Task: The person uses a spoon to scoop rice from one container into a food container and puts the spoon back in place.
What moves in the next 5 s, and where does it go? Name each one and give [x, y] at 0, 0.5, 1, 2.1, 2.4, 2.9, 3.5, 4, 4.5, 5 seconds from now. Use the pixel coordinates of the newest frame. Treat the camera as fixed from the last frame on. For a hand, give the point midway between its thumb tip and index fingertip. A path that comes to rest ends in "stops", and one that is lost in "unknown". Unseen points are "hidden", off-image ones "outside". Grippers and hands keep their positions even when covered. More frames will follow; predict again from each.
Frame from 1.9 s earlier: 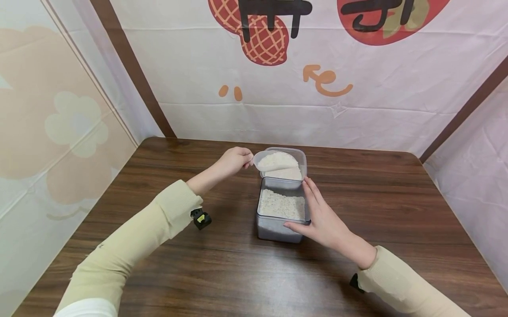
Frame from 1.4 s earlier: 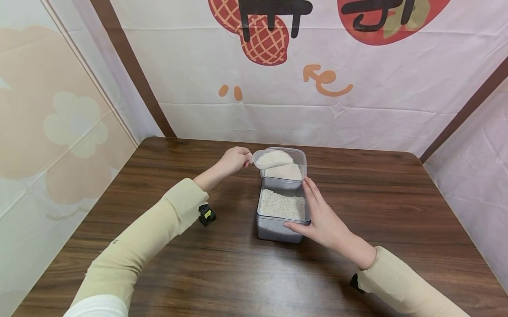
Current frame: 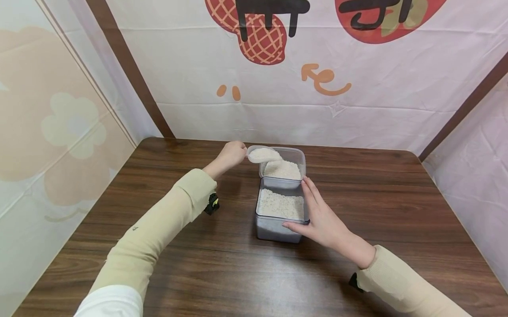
translucent plastic rice scoop: [263, 155] [261, 154] [260, 153] [265, 148] [266, 147] [268, 148] [267, 154] [267, 158] [264, 159] [266, 166]

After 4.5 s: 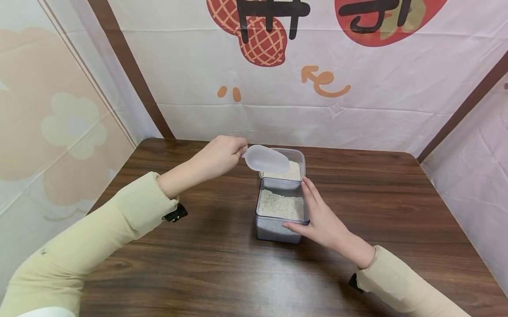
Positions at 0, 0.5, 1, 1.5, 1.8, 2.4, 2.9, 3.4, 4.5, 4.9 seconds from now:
translucent plastic rice scoop: [265, 159] [267, 167] [268, 172] [270, 179] [271, 184] [272, 189] [277, 192] hidden [275, 200] [275, 201]
left hand: [232, 152] [231, 159] [235, 163] [244, 170] [247, 174] [252, 179] [258, 184] [266, 189] [262, 195] [261, 195]

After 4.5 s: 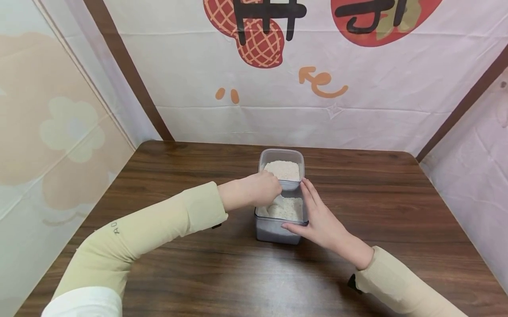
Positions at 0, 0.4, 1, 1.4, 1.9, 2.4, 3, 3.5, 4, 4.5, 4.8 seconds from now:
translucent plastic rice scoop: [274, 201] [274, 201] [274, 202] [275, 202] [278, 203] [279, 202] [280, 204] stops

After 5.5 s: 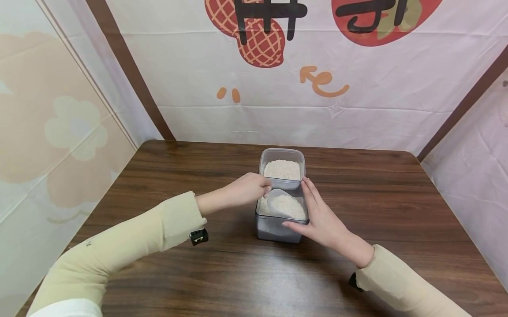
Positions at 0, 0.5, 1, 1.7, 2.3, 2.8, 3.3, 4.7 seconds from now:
translucent plastic rice scoop: [283, 203] [282, 203] [282, 203] [280, 200] [277, 190] [274, 180] [271, 169] [263, 157]
left hand: [257, 193] [252, 193] [251, 195] [244, 191] [241, 185] [238, 176] [235, 169] [232, 161]

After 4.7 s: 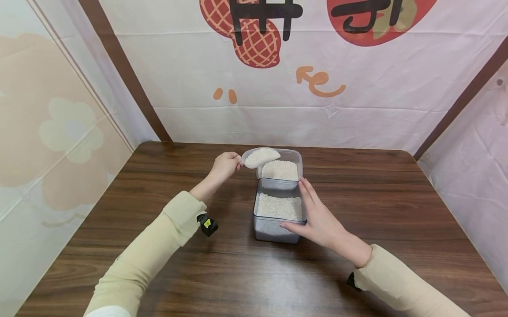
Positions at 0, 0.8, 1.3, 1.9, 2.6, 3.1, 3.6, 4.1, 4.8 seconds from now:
left hand: [229, 162] [231, 164] [231, 162] [232, 158] [234, 154] [236, 150] [234, 145] [231, 145] [225, 157]

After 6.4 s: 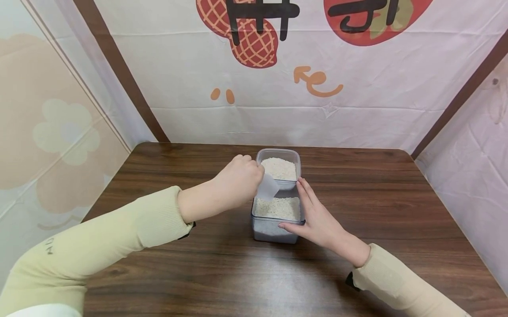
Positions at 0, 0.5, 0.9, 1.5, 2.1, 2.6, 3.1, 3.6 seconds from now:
translucent plastic rice scoop: [267, 187] [270, 190] [273, 192] [273, 196] [272, 199] [272, 201] stops
left hand: [244, 180] [249, 181] [256, 182] [258, 185] [258, 190] [258, 194] stops

